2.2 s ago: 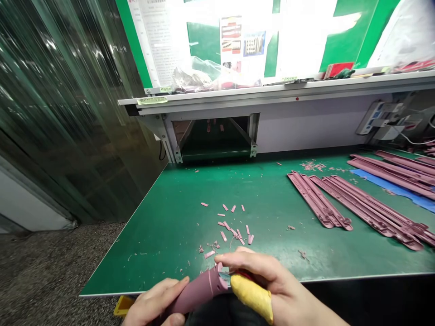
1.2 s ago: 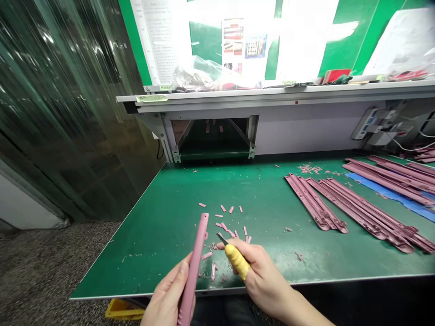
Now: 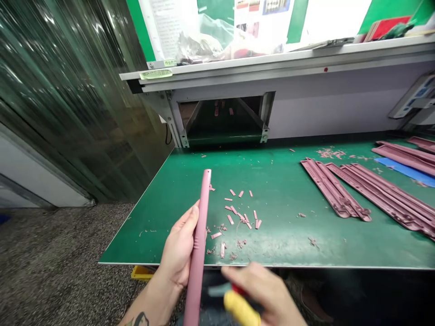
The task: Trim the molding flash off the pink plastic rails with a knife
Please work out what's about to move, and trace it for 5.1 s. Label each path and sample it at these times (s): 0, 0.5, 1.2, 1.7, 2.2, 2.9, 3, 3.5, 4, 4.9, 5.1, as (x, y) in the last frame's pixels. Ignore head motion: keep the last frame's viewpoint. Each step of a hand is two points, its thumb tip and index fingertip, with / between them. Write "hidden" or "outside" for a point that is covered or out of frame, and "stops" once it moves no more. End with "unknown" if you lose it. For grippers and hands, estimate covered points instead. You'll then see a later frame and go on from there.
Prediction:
red-handled trimming knife: (234, 233) (234, 237) (242, 216) (231, 235) outside (238, 217) (238, 216) (233, 217) (221, 299) (233, 310) (261, 285)
pink plastic rail: (199, 244) (210, 257) (216, 257) (213, 267) (194, 240) (217, 256) (217, 255) (215, 255) (159, 231) (145, 228) (186, 236)
left hand: (199, 206)/(203, 200) (212, 220)/(217, 211) (223, 238)/(221, 226) (222, 237)/(221, 221) (199, 196)/(199, 187) (217, 246)/(221, 227) (218, 247)/(221, 229) (216, 249)/(218, 231) (154, 224)/(158, 201) (124, 206)/(135, 189) (181, 235)/(154, 207)

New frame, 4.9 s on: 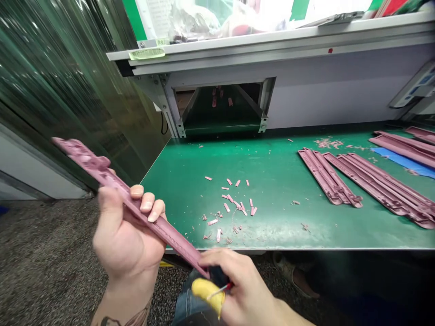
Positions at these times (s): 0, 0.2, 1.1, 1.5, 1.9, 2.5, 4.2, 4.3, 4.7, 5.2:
red-handled trimming knife: (227, 286) (254, 264) (231, 255) (235, 247) (232, 243) (275, 220) hidden (217, 292) (221, 268) (239, 250)
pink plastic rail: (139, 210) (182, 219) (162, 212) (155, 267) (188, 267) (206, 248) (192, 217) (194, 216) (203, 218) (205, 214)
left hand: (117, 188)/(127, 172) (177, 219)/(147, 190) (186, 259)/(221, 243) (197, 268)/(211, 238) (202, 267)/(212, 235) (203, 259)/(202, 232) (195, 202)/(195, 192) (202, 204)/(198, 192) (216, 206)/(209, 192) (216, 202)/(207, 187)
right hand: (202, 290)/(202, 268) (217, 267)/(222, 268) (222, 255)/(237, 261) (231, 249)/(236, 246) (230, 238)/(241, 248) (266, 206)/(257, 214) unknown

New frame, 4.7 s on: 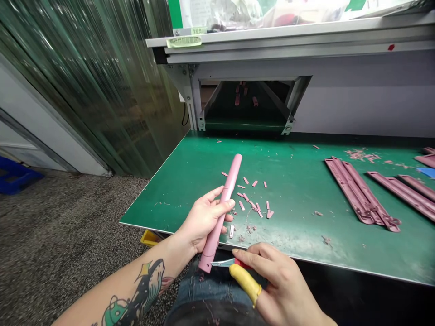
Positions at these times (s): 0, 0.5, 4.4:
red-handled trimming knife: (237, 263) (259, 249) (275, 229)
left hand: (237, 201)/(229, 187) (238, 196)/(228, 181) (253, 228)/(253, 225)
right hand: (240, 271)/(231, 254) (250, 255)/(245, 238) (247, 223)/(242, 231)

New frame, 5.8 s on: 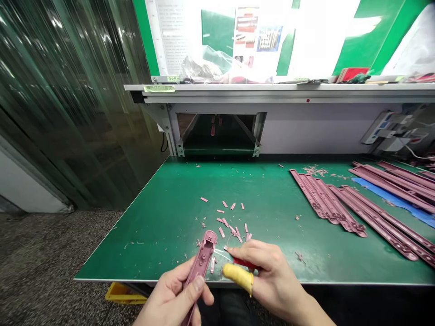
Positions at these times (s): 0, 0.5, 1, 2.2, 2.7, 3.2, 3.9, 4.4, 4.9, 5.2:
red-handled trimming knife: (239, 261) (241, 262) (254, 283) (229, 272) (239, 238) (222, 239) outside (220, 223) (209, 272) outside
pink plastic rail: (193, 285) (193, 289) (192, 292) hidden (189, 289) (185, 282) (180, 272) (196, 287) (189, 310) (180, 285)
right hand: (229, 270)/(224, 259) (237, 274)/(233, 271) (246, 270)/(239, 285) (229, 271)/(235, 280) (236, 254)/(222, 242) (211, 250)/(223, 247) outside (207, 245)/(218, 231) (193, 293)/(216, 283) outside

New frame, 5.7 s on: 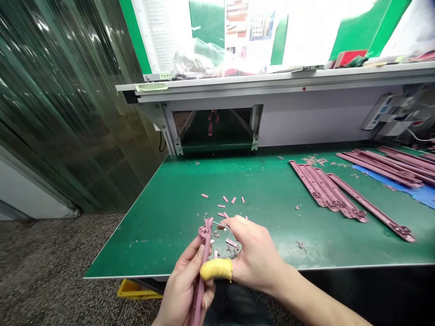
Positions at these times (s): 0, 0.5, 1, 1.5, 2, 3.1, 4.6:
red-handled trimming knife: (228, 226) (222, 279) (227, 279) (213, 279) (230, 275) (235, 234) (226, 261)
pink plastic rail: (200, 285) (200, 297) (156, 285) (122, 252) (118, 234) (164, 265) (181, 294)
left hand: (207, 246)/(205, 235) (207, 258)/(203, 247) (138, 274)/(154, 242) (168, 300)/(180, 238) (123, 263)/(149, 217) (191, 275)/(210, 251) (199, 292)/(205, 251)
right hand: (203, 269)/(220, 235) (208, 291)/(229, 289) (222, 290)/(215, 280) (213, 286)/(209, 282) (215, 280)/(215, 287) (236, 247)/(233, 262) (224, 255)/(233, 269)

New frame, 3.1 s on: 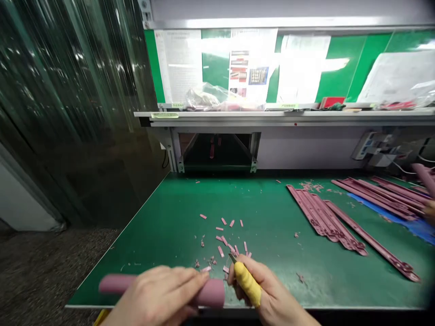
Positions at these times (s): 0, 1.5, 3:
red-handled trimming knife: (235, 260) (225, 290) (233, 275)
pink plastic rail: (163, 289) (178, 325) (151, 296)
left hand: (189, 304)/(210, 277) (196, 325)/(205, 277) (198, 302)/(212, 269)
right hand: (236, 275)/(231, 291) (223, 283)/(232, 301) (235, 288)/(227, 284)

